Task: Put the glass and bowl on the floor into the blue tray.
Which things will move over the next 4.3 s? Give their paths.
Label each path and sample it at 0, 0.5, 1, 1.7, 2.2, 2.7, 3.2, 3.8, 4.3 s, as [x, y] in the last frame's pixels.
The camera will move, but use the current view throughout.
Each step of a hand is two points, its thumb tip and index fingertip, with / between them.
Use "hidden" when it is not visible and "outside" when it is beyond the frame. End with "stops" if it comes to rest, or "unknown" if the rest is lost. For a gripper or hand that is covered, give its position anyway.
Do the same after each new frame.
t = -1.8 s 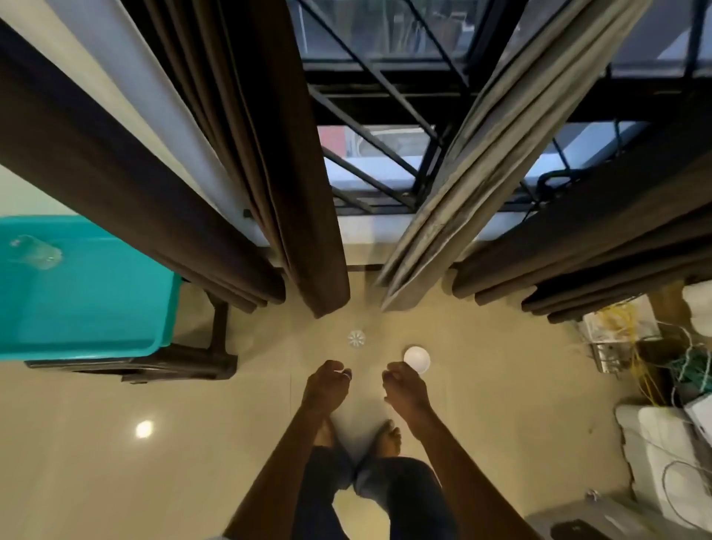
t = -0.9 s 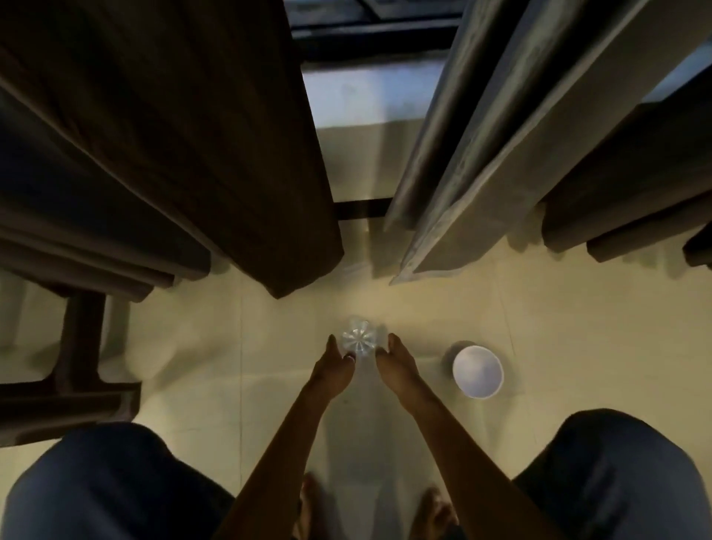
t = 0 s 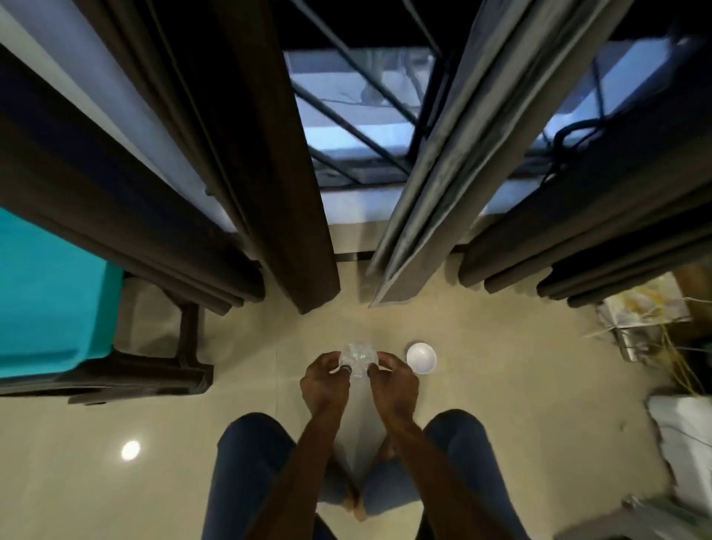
clear drinking glass: [358, 360] [392, 405] [347, 457] outside outside outside outside outside outside
left hand: [346, 370]/[344, 356] [363, 402]/[359, 387] [312, 452]/[309, 426] outside outside outside outside outside outside
right hand: [369, 368]/[370, 359] [397, 399]/[400, 376] [358, 445]/[372, 399] outside outside outside outside outside outside

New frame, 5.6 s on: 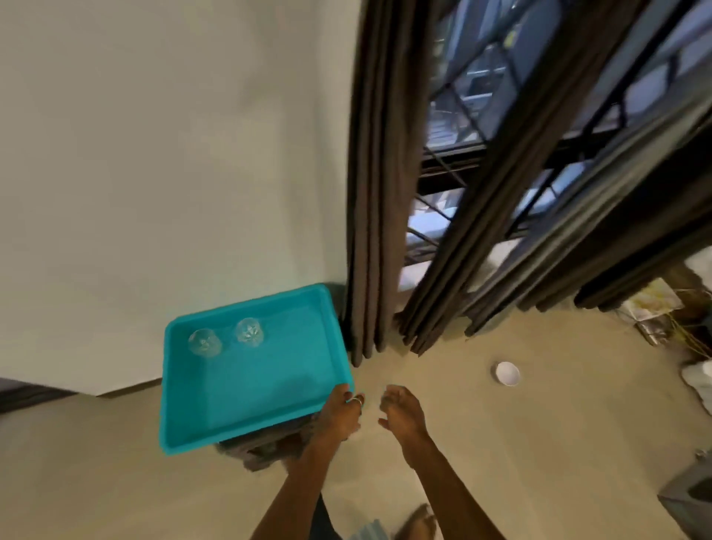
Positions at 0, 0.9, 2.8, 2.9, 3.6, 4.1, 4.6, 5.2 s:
small white bowl: [507, 373] [507, 373] [507, 373] [507, 373] [507, 370] [553, 348] [623, 322] [614, 323]
left hand: [356, 400]/[355, 399] [513, 338]/[521, 338] [534, 370]/[532, 368] [522, 371]/[524, 369] [504, 373]/[495, 370] [549, 353]/[532, 347] [624, 323]/[603, 318] [601, 330]/[578, 323]
right hand: [382, 402]/[381, 391] [555, 377]/[548, 372] [561, 365]/[556, 365] [547, 368]/[544, 368] [517, 370]/[512, 369] [568, 345]/[565, 340] [640, 322]/[634, 316] [638, 324]/[639, 312]

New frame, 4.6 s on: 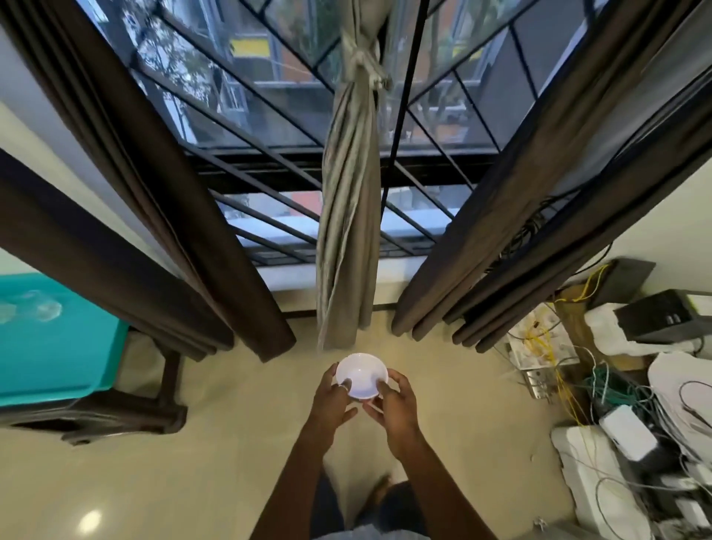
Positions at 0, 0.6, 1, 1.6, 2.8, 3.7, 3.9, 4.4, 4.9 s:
small white bowl: [362, 375] [328, 375] [316, 383] [230, 434] outside [13, 359] [16, 347] [68, 308] [81, 303]
left hand: [352, 377]/[344, 366] [313, 379]/[304, 367] [296, 393]/[290, 383] [210, 448]/[197, 445] outside outside outside/[2, 351] [46, 312]/[57, 312] [64, 309]/[73, 306]
right hand: [374, 380]/[382, 371] [340, 382]/[351, 369] [332, 386]/[338, 371] [253, 426]/[254, 406] [12, 429]/[38, 406] [21, 355]/[47, 347] [29, 345]/[51, 337] [74, 313]/[91, 311] [86, 310]/[100, 304]

